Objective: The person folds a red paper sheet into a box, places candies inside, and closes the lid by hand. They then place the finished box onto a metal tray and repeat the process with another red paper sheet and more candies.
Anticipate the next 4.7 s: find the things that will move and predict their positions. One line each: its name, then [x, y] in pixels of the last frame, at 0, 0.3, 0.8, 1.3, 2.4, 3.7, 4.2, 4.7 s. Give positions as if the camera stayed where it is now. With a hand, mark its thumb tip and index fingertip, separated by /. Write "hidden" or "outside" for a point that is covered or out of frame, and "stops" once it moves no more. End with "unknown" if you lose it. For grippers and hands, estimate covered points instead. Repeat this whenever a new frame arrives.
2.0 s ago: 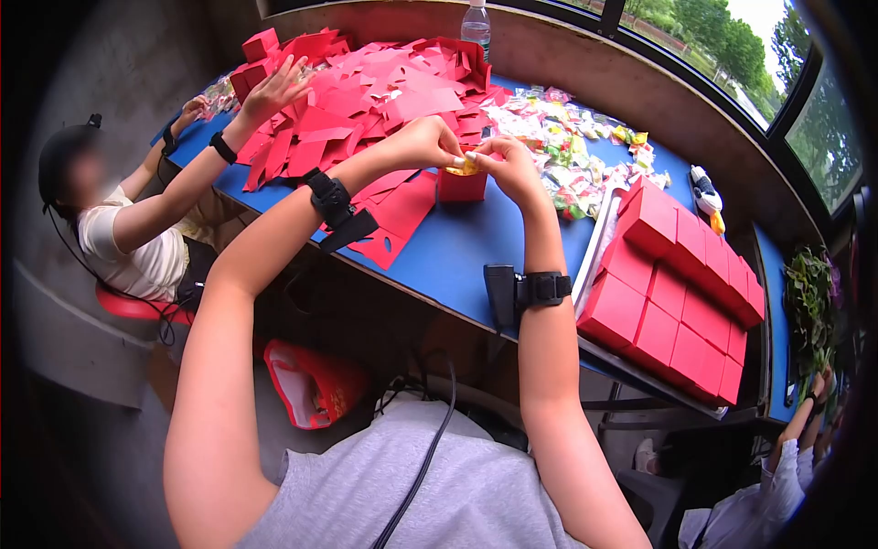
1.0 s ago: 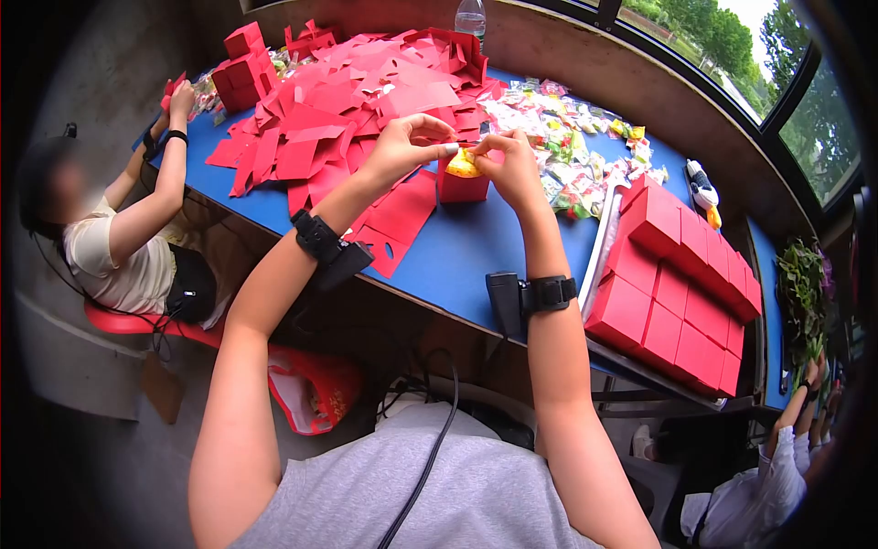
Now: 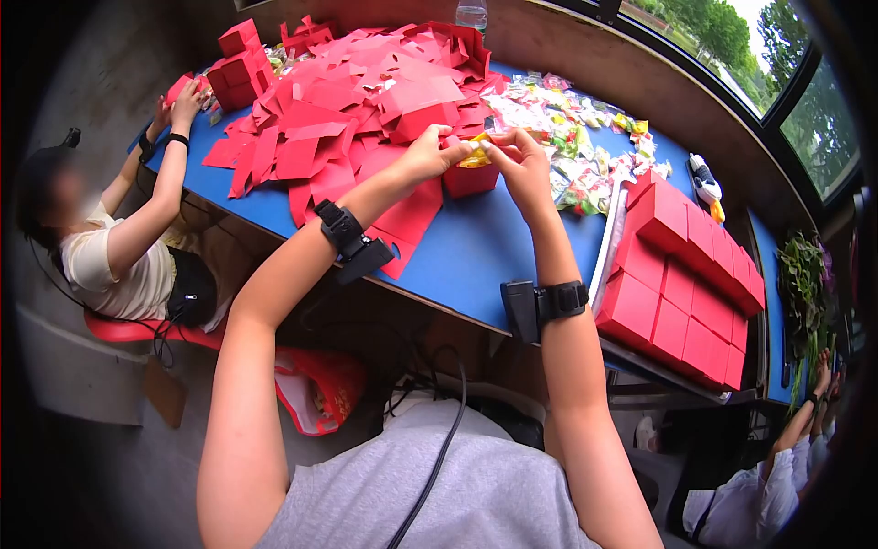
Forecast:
red paper box: [471, 174] [493, 172] [495, 169] [495, 169] [490, 167] [492, 169] stops
yellow wrapped candy: [475, 152] [498, 151] [500, 146] [500, 145] [493, 146] [494, 150] hidden hidden
left hand: [470, 145]/[444, 127] [500, 134]/[495, 111] [475, 132]/[496, 113] [491, 151]/[502, 122] [488, 119]/[514, 132] [495, 138]/[479, 121] [501, 157]/[514, 136] [493, 161]/[506, 149]
right hand: [487, 150]/[493, 145] [519, 141]/[524, 128] [532, 138]/[517, 137] [515, 142]/[509, 124] [516, 145]/[518, 127] [505, 144]/[531, 133] [516, 147]/[507, 128] [520, 147]/[506, 128]

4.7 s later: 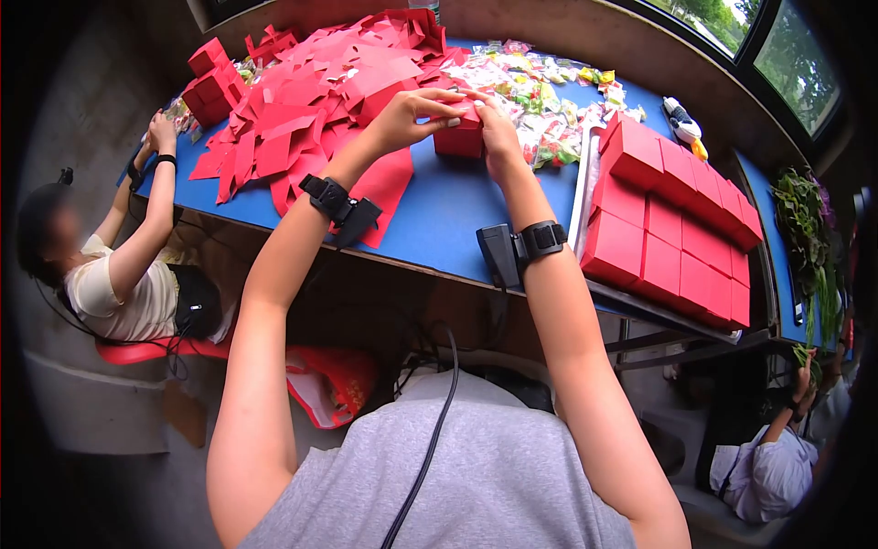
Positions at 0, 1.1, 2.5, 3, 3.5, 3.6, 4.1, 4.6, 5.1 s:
red paper box: [460, 136] [458, 134] [457, 128] [456, 128] [450, 133] [449, 149] [449, 128] [555, 101] [687, 227]
left hand: [453, 123]/[464, 110] [446, 130]/[452, 118] [445, 132]/[466, 82] [456, 135]/[470, 95] [527, 72]/[514, 22] [523, 105]/[501, 64] [481, 128]/[476, 92] [574, 80]/[570, 59] [683, 254]/[699, 197]
right hand: [479, 107]/[464, 92] [464, 108]/[458, 98] [449, 142]/[461, 93] [450, 146]/[455, 104] [449, 153]/[450, 113] [447, 155]/[453, 104] [449, 156]/[455, 109] [441, 135]/[452, 108] [451, 138]/[450, 121]

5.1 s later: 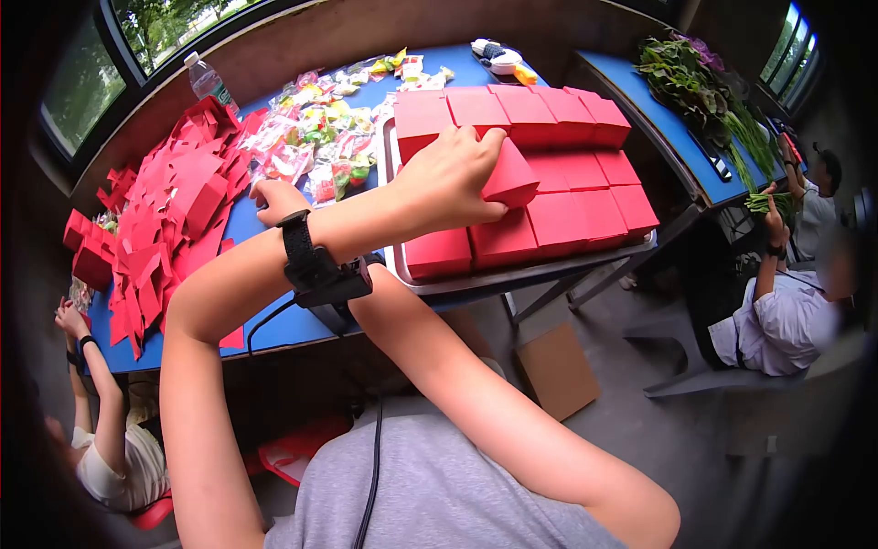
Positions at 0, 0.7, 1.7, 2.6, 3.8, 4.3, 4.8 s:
red paper box: [505, 173] [643, 171] [619, 155] stops
red paper box: hidden hidden hidden hidden [255, 134] [288, 121] [252, 136]
left hand: [508, 207]/[501, 134] [635, 184]/[646, 161] [259, 90]/[242, 77] [196, 143]/[180, 136] [260, 85]/[262, 100] [266, 154]/[267, 126] [226, 145]/[224, 134]
right hand: [261, 212]/[253, 198] [253, 216]/[246, 202] [262, 188]/[259, 185] [264, 184]/[264, 177] [228, 172]/[281, 104] [309, 108]/[284, 107] [269, 139]/[324, 97]

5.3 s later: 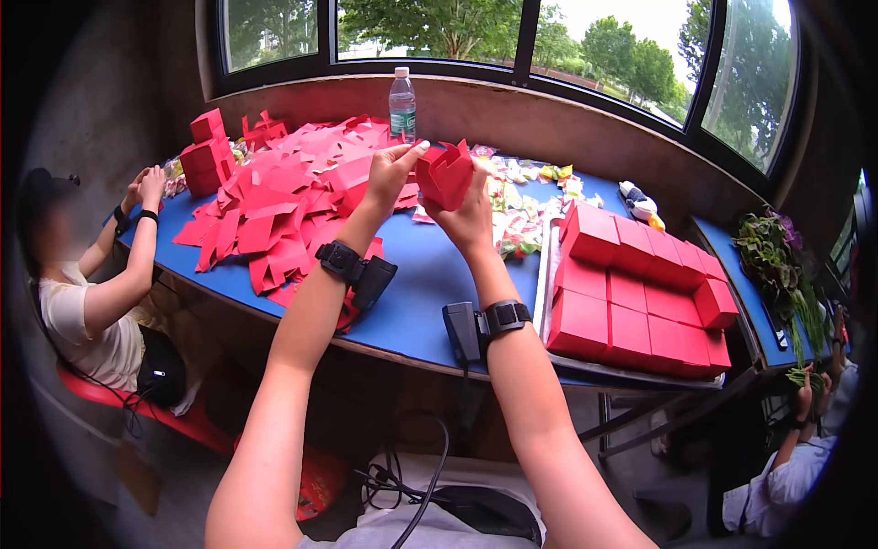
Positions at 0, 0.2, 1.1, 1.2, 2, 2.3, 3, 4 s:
red paper box: [444, 174] [450, 177] [435, 183] [438, 185] [442, 187] [451, 187] [447, 187] [432, 195]
left hand: [422, 143]/[431, 154] [425, 144]/[443, 154] [430, 163]/[441, 156] [437, 166]/[446, 159] [434, 179]/[440, 172] [440, 178]/[448, 171] [442, 176]/[457, 157] [438, 199]/[442, 180]
right hand: [424, 201]/[465, 156] [425, 198]/[471, 171] [424, 216]/[462, 159] [422, 217]/[459, 159] [427, 212]/[461, 164] [430, 205]/[470, 169] [427, 206]/[455, 161] [418, 217]/[435, 166]

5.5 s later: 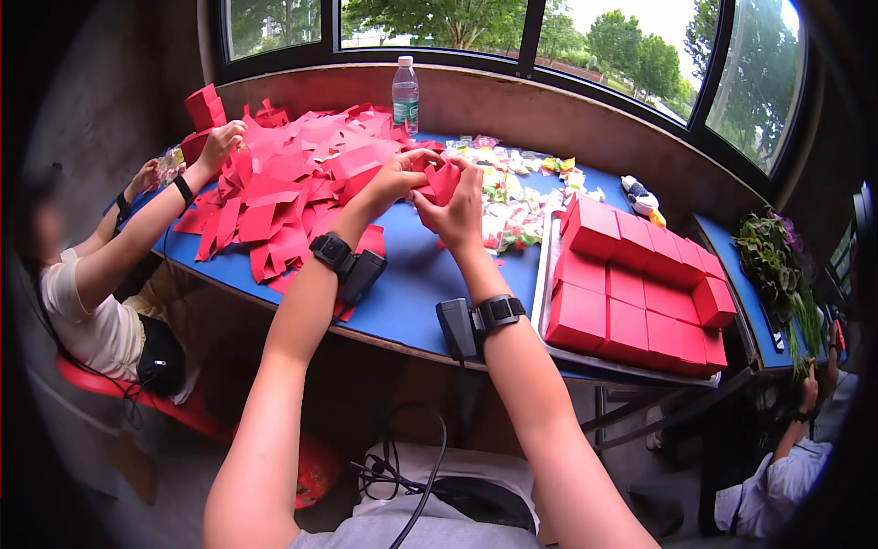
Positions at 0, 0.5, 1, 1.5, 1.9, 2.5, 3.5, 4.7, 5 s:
red paper box: [439, 181] [436, 178] [440, 187] [441, 182] [442, 183] [449, 184] [462, 187] [463, 188] [457, 196]
left hand: [429, 179]/[440, 162] [425, 159]/[439, 152] [440, 173]/[447, 165] [428, 163]/[432, 153] [444, 174]/[448, 159] [446, 175]/[461, 152] [446, 166]/[450, 146] [443, 195]/[450, 173] [451, 211]/[474, 182]
right hand: [415, 193]/[454, 157] [417, 195]/[440, 176] [415, 198]/[456, 163] [421, 193]/[456, 166] [427, 194]/[456, 158] [430, 194]/[462, 151] [461, 163]/[492, 148] [494, 168]/[459, 162] [482, 176]/[448, 171]

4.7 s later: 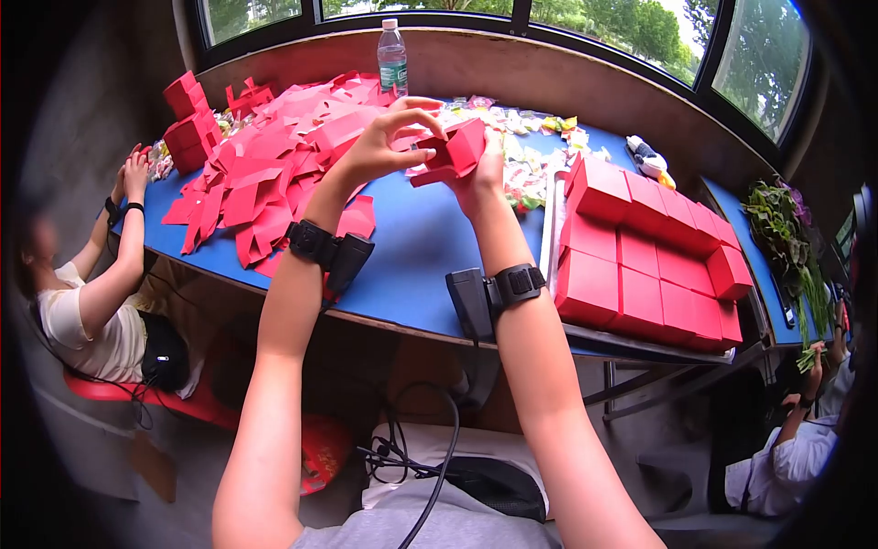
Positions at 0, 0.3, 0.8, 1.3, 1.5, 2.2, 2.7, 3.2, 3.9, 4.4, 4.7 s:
red paper box: [456, 150] [450, 158] [440, 156] [412, 169] [450, 164] [421, 192] [418, 188] [406, 195] [400, 213] [399, 195] [401, 192]
pink candy packet: hidden hidden hidden hidden hidden hidden [416, 101] [402, 151] [404, 166] [406, 176] [407, 172]
pink candy packet: hidden hidden hidden hidden hidden hidden hidden hidden hidden [454, 159] [439, 95]
left hand: [433, 157]/[439, 133] [443, 175]/[466, 141] [435, 187]/[452, 121] [407, 207]/[421, 154] [418, 215]/[436, 180] [441, 116]/[430, 99] [426, 99]/[420, 87] [411, 145]/[401, 144] [442, 192]/[408, 185] [446, 171]/[437, 141] [442, 103]/[434, 92]
right hand: [489, 127]/[450, 122] [476, 136]/[439, 133] [458, 133]/[414, 154] [436, 137]/[457, 115] [368, 164]/[370, 146] [401, 209]/[413, 152] [397, 196]/[419, 159] [382, 202]/[421, 159] [385, 201]/[416, 145] [389, 208]/[419, 153] [391, 205]/[419, 154]

